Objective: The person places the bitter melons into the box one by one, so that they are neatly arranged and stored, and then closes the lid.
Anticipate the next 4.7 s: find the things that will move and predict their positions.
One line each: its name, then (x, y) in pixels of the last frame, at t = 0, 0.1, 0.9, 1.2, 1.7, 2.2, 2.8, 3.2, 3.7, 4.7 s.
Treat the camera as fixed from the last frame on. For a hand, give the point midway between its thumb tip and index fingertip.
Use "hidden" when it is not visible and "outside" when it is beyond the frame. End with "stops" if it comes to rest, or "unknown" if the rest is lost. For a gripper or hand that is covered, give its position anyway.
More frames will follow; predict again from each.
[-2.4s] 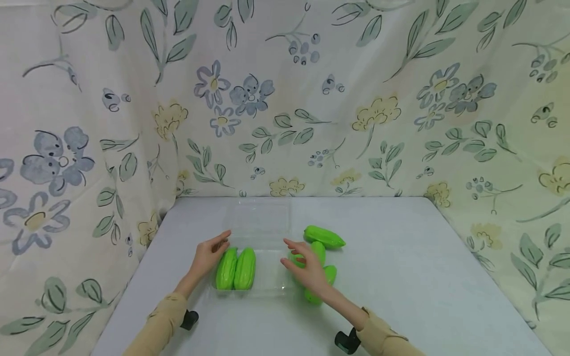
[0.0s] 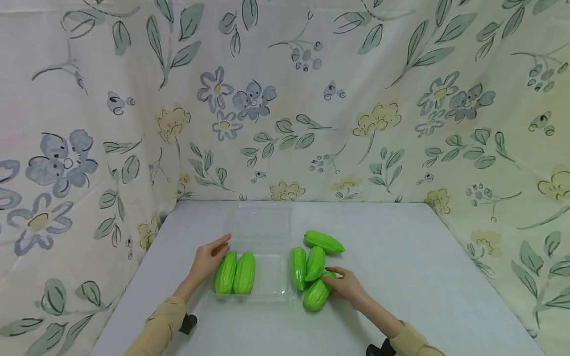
green bitter melon: (319, 292) (319, 291) (324, 294) (328, 290) (331, 286) (334, 273) (326, 270) (323, 268) (313, 269) (293, 261)
right hand: (324, 277) (324, 277) (331, 278) (335, 275) (338, 270) (341, 258) (334, 255) (330, 253) (320, 253) (300, 245)

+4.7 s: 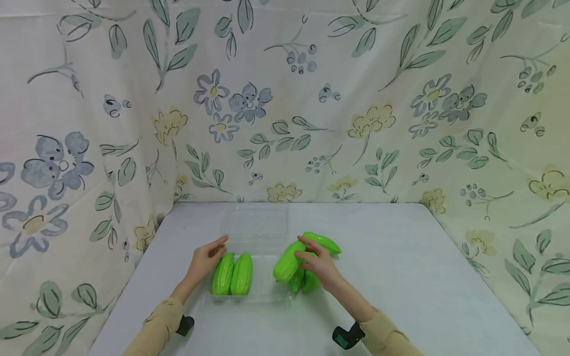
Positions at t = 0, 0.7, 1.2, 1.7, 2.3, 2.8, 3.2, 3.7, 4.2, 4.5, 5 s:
green bitter melon: (289, 261) (276, 264) (268, 264) (262, 269) (260, 273) stops
right hand: (296, 246) (281, 249) (273, 249) (265, 253) (262, 258) (259, 260) stops

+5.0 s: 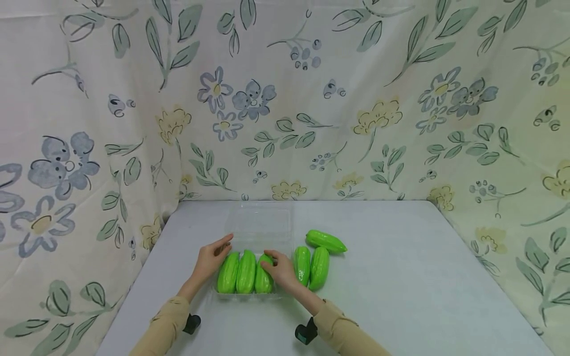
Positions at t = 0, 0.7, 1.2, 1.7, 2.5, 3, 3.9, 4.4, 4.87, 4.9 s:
right hand: (261, 259) (263, 255) (262, 260) (265, 260) (281, 256) (296, 253) (325, 255) (327, 256) (323, 254) (323, 254)

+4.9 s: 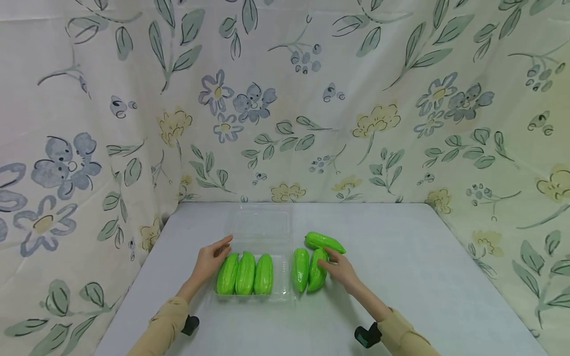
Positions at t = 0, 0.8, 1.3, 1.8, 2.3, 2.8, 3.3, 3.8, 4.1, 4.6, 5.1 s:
green bitter melon: (317, 270) (317, 270) (318, 270) (318, 270) (318, 271) (319, 272) (320, 271) (323, 267) (326, 265) (328, 263) (323, 261)

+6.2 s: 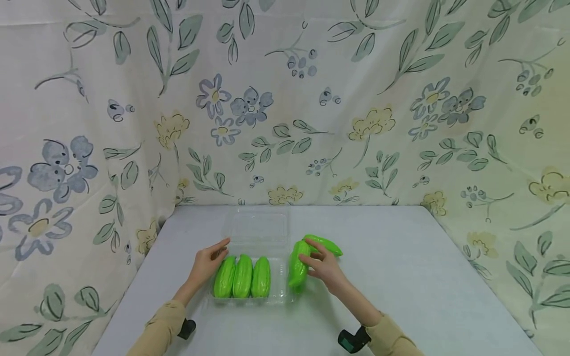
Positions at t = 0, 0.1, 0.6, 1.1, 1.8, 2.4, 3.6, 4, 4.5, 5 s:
green bitter melon: (299, 263) (298, 263) (289, 263) (281, 263) (277, 266) (276, 272) stops
right hand: (302, 249) (300, 249) (291, 249) (284, 250) (276, 253) (271, 260) (275, 262) (279, 262) (284, 263) (290, 263)

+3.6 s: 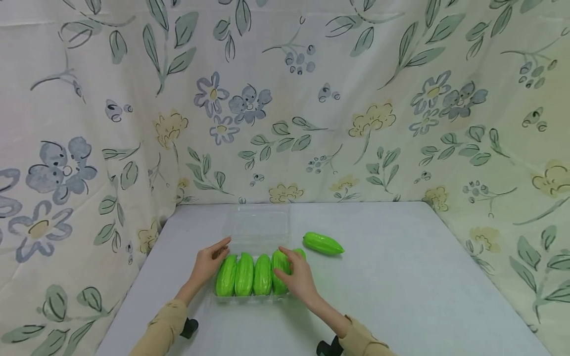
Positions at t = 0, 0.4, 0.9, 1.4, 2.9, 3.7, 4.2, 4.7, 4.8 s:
right hand: (276, 260) (280, 260) (285, 261) (291, 262) (298, 264) stops

